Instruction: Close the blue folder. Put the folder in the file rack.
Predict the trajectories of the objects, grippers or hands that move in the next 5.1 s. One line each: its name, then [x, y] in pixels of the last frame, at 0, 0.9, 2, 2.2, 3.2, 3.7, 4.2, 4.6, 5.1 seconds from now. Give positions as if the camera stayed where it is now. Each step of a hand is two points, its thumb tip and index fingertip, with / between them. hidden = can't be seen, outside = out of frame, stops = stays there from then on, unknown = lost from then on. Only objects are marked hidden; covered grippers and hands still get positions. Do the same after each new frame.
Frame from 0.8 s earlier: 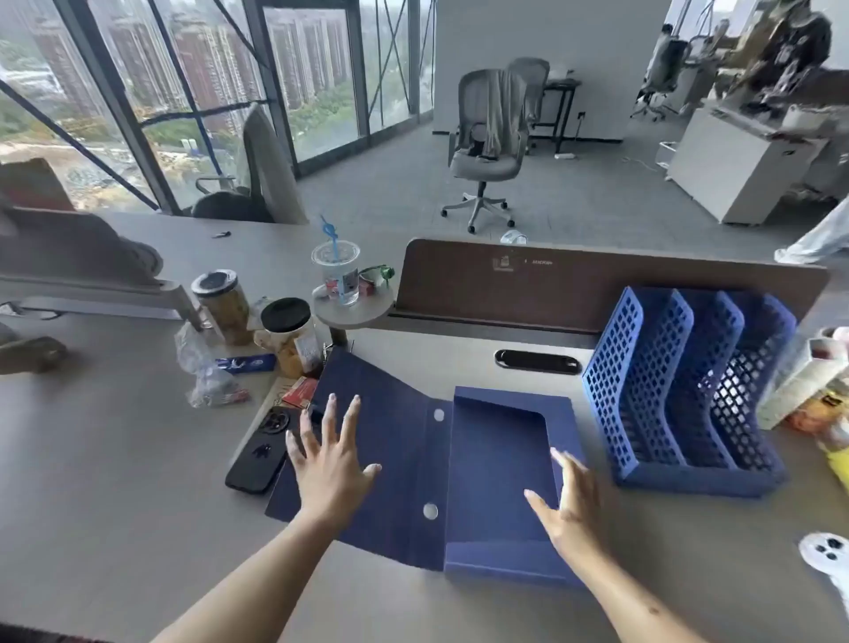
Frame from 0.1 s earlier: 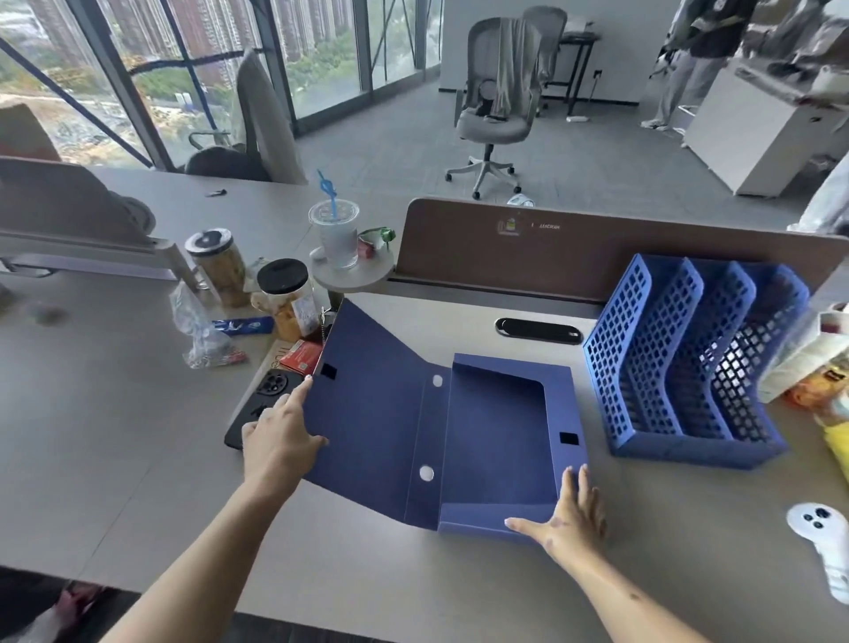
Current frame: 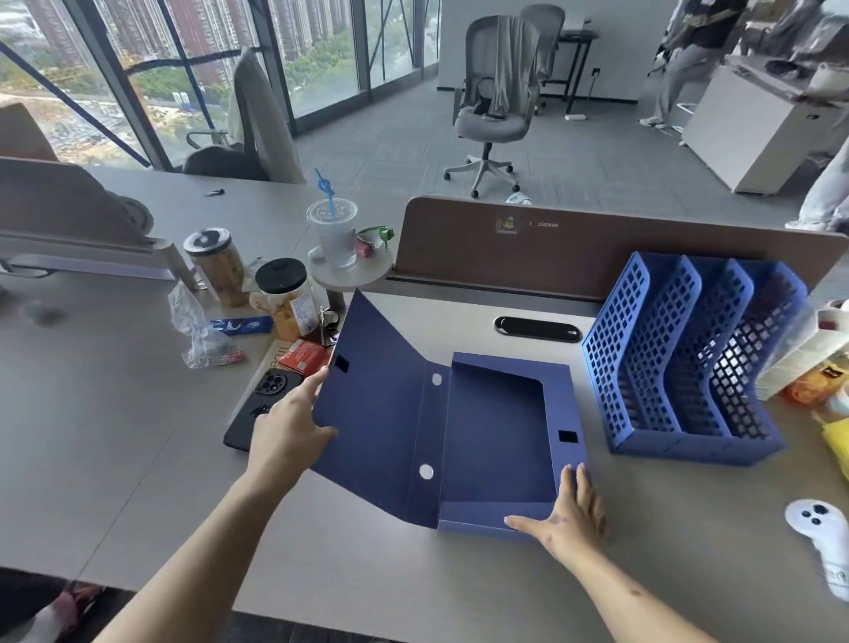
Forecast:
blue box folder: [454, 432] [500, 430] [522, 446] [520, 447] [522, 448] [546, 387] [692, 386] [771, 386] [751, 330]
left hand: [333, 430]/[325, 363] [482, 422]/[460, 379] [523, 452]/[469, 401] [522, 454]/[470, 401] [522, 456]/[476, 398] [520, 419]/[486, 347] [663, 419]/[613, 323] [796, 338]/[721, 280] [786, 314]/[722, 246]
right hand: [504, 512]/[574, 464] [538, 397]/[549, 364] [586, 468]/[592, 443] [583, 469]/[588, 446] [569, 444]/[592, 443] [606, 366]/[634, 340] [741, 398]/[787, 362] [812, 393]/outside [764, 359]/[841, 336]

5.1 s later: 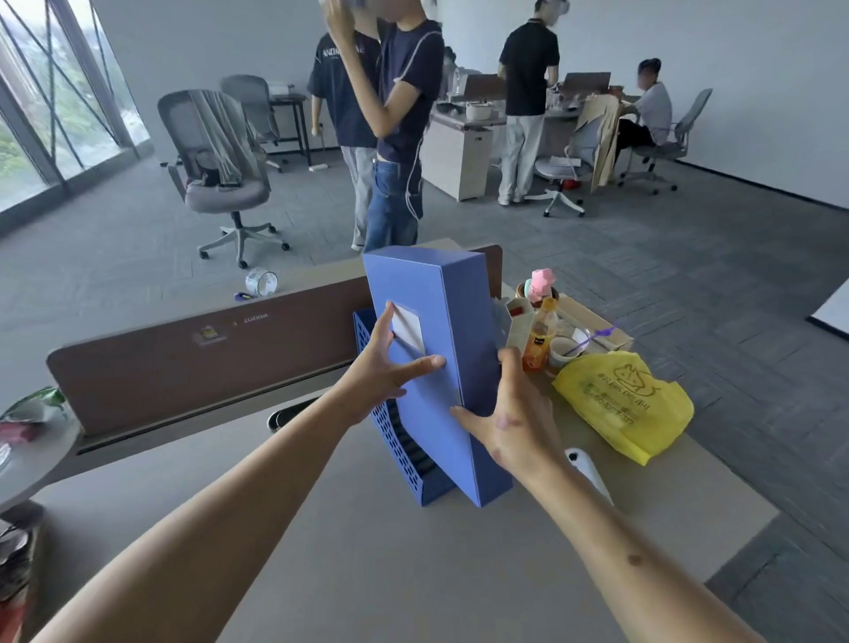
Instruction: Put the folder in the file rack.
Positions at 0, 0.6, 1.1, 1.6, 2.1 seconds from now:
blue box folder: [440, 371] [426, 343] [416, 357] [412, 366] [411, 369]
left hand: [446, 358]/[394, 301] [430, 380]/[389, 303] [424, 407]/[380, 334] [421, 418]/[377, 350] [405, 425]/[370, 369]
right hand: [450, 404]/[487, 360] [424, 414]/[459, 389] [422, 439]/[449, 413] [421, 446]/[443, 421] [432, 458]/[447, 413]

